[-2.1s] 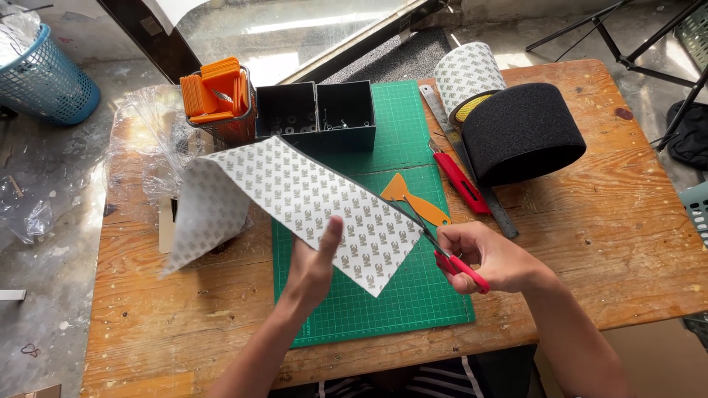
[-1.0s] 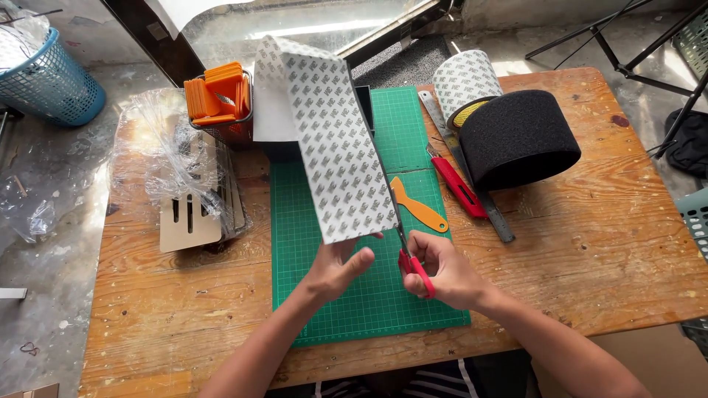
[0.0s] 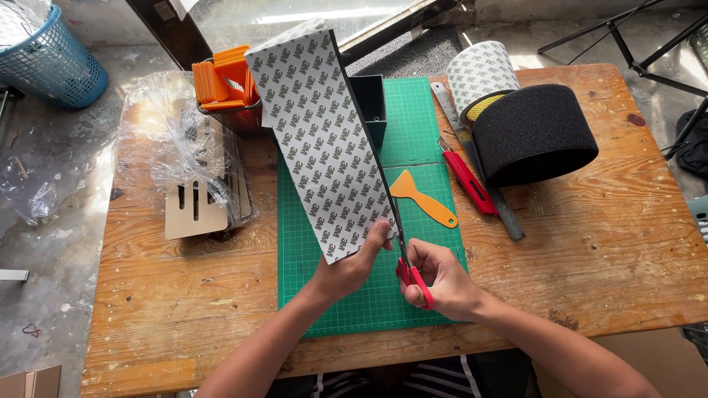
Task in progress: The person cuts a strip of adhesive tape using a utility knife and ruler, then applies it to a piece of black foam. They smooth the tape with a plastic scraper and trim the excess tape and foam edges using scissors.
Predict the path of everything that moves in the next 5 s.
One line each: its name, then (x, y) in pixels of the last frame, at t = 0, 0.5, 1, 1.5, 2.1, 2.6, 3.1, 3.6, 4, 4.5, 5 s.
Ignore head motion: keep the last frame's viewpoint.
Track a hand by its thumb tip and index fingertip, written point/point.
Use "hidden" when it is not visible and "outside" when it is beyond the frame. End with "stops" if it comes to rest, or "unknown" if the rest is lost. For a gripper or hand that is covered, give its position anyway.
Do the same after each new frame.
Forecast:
black foam strip with white printed adhesive backing: (326, 146) (328, 148) (332, 150) (334, 153) (337, 153) (346, 157) (350, 158) (351, 160) (355, 162) (359, 163) (364, 165)
red-handled scissors: (406, 262) (408, 263) (409, 259) (409, 259) (411, 256) (416, 256) (419, 256) (417, 256) (420, 255) stops
left hand: (389, 223)/(393, 241) (391, 224)/(394, 247) (394, 227)/(396, 253) (397, 225)/(395, 253) (400, 228)/(397, 258) (402, 230)/(398, 262) (408, 237)/(404, 267) (410, 242)/(407, 268) (415, 246)/(410, 273) (412, 243)/(407, 273) (415, 248)/(411, 278)
right hand: (402, 300)/(407, 282) (408, 298)/(406, 279) (414, 299)/(407, 276) (413, 298)/(408, 275) (411, 295)/(407, 273) (418, 292)/(409, 269) (420, 293)/(408, 267) (417, 290)/(409, 268) (427, 289)/(407, 265) (419, 289)/(412, 267) (417, 286)/(412, 264)

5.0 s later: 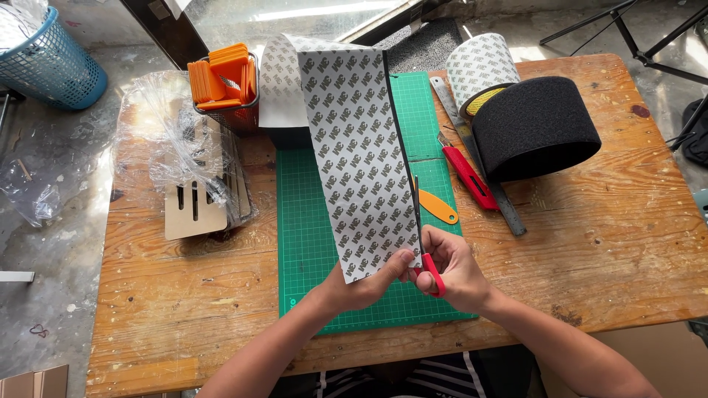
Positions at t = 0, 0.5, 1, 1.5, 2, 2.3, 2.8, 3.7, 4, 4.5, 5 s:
black foam strip with white printed adhesive backing: (361, 164) (366, 165) (372, 169) (373, 170) (375, 173) (376, 176) (381, 178) (387, 178) (391, 181) (394, 183) (395, 186)
red-handled scissors: (424, 251) (425, 249) (428, 247) (429, 245) (430, 244) (432, 243) (434, 241) (439, 240) (442, 238) stops
left hand: (413, 246)/(409, 277) (415, 246)/(410, 277) (426, 256)/(424, 278) (424, 254)/(419, 275) (431, 255)/(422, 279) (429, 255)/(419, 280) (433, 261)/(420, 287) (426, 278)/(431, 275) (428, 280)/(433, 279) (430, 282)/(432, 284) (431, 285)/(434, 288)
right hand: (415, 285)/(411, 262) (422, 286)/(414, 262) (428, 282)/(414, 261) (429, 281)/(422, 263) (430, 280)/(423, 262) (429, 277)/(423, 259) (431, 269)/(427, 254) (432, 268)/(447, 252) (435, 267)/(443, 250) (437, 265)/(449, 250) (431, 258)/(452, 249)

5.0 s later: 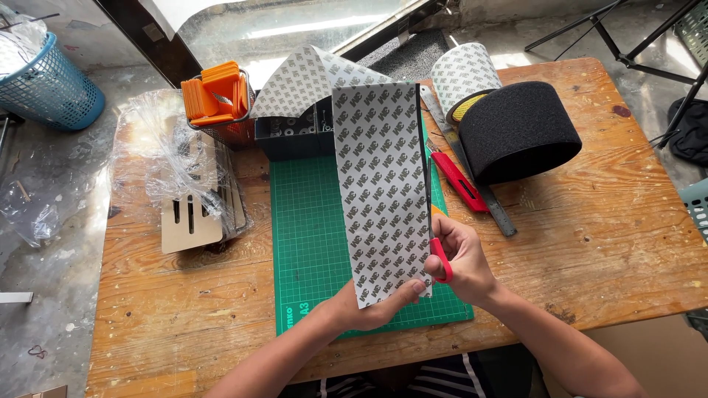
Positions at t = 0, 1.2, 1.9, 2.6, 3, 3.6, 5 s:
black foam strip with white printed adhesive backing: (383, 191) (394, 199) (397, 201) (401, 206) (403, 209) (406, 213) (414, 220)
red-handled scissors: (434, 237) (443, 231) (445, 230) (449, 227) (451, 224) (456, 222) (464, 219)
left hand: (421, 285)/(425, 288) (427, 294)/(430, 293) (431, 298)/(432, 299) (434, 300)/(436, 301) (434, 305)/(435, 303) (437, 309)/(433, 314) (443, 318)/(429, 321)
right hand: (421, 259)/(442, 251) (439, 254)/(442, 244) (429, 247)/(454, 245) (437, 247)/(455, 243) (438, 245)/(455, 241) (458, 247)/(434, 230) (453, 242)/(464, 237)

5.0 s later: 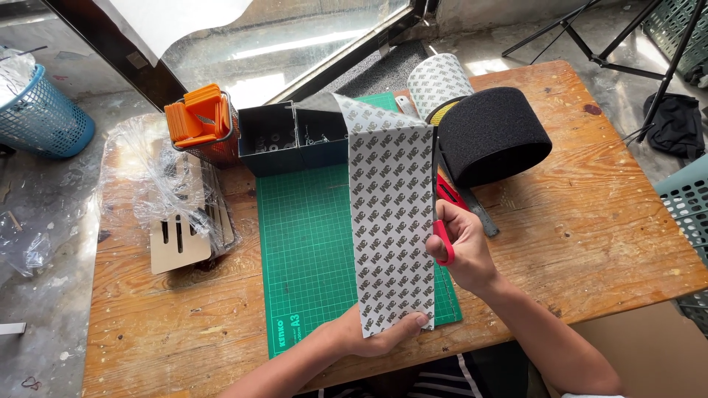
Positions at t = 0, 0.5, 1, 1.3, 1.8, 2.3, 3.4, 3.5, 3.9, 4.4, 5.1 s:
black foam strip with white printed adhesive backing: (393, 224) (396, 226) (399, 230) (400, 230) (405, 233) (407, 233) (413, 236) (413, 236) (414, 236) (417, 228) (397, 196)
red-handled scissors: (438, 220) (440, 216) (446, 214) (446, 213) (454, 209) (457, 206) (463, 200) (463, 200) (465, 197) (472, 190) (488, 188)
left hand: (424, 318)/(413, 322) (427, 320)/(413, 325) (430, 326)/(411, 333) (431, 326)/(413, 333) (433, 331)/(413, 338) (433, 332)/(413, 335) (436, 337)/(418, 341) (437, 338)/(418, 340) (436, 339)/(414, 341) (431, 331)/(416, 336) (307, 244)/(309, 240)
right hand: (428, 243)/(441, 238) (425, 236)/(449, 234) (431, 232)/(449, 232) (431, 233)/(453, 231) (451, 231)/(436, 220) (453, 231)/(455, 224) (456, 220)/(460, 222) (453, 219)/(466, 224) (458, 221)/(467, 220) (455, 202)/(474, 214) (480, 182)/(455, 190)

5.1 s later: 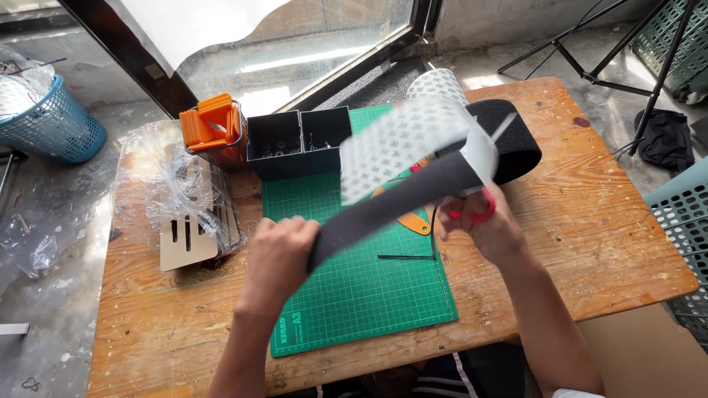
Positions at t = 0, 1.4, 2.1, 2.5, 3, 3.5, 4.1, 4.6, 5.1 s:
black foam strip with white printed adhesive backing: (398, 199) (294, 250) (323, 237) (315, 228) (298, 249) (381, 266) (363, 283) stops
red-handled scissors: (483, 190) (441, 175) (430, 203) (451, 180) (444, 246) (441, 180) (383, 201) (392, 220) (445, 244)
left hand: (312, 244)/(314, 239) (347, 272)/(341, 270) (349, 313)/(376, 257) (347, 257)/(305, 285) (335, 263)/(374, 258) (365, 258)/(376, 214) (297, 207)/(262, 191) (369, 221)/(355, 194) (422, 198)/(411, 210)
right hand: (476, 184)/(453, 193) (420, 202)/(419, 186) (421, 242)/(422, 220) (432, 223)/(435, 202) (411, 278)/(421, 258) (396, 221)/(415, 206) (364, 219)/(394, 207) (408, 228)/(413, 205) (475, 275)/(475, 236)

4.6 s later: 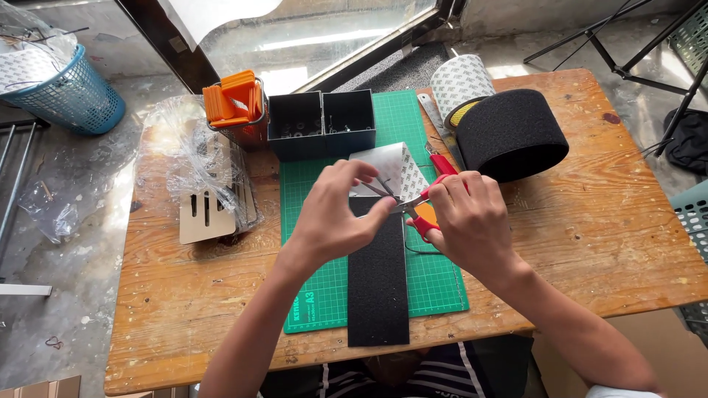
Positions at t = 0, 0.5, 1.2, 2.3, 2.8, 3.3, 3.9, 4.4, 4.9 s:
black foam strip with white printed adhesive backing: (377, 265) (377, 265) (379, 264) (325, 200) (314, 202) stops
red-handled scissors: (412, 206) (462, 233) (420, 230) (395, 257) (394, 258) (394, 258) (394, 254) stops
left hand: (391, 204)/(378, 177) (444, 185)/(431, 197) (375, 230)/(341, 209) (338, 204)/(335, 200) (342, 200)/(323, 208) (340, 197)/(322, 205) (340, 199)/(322, 211) stops
right hand: (426, 215)/(434, 192) (489, 265)/(494, 226) (415, 262)/(432, 245) (383, 287)/(403, 258) (382, 287)/(397, 262) (385, 288)/(396, 261) (384, 285)/(397, 263) (384, 284)/(395, 266) (388, 280)/(396, 263)

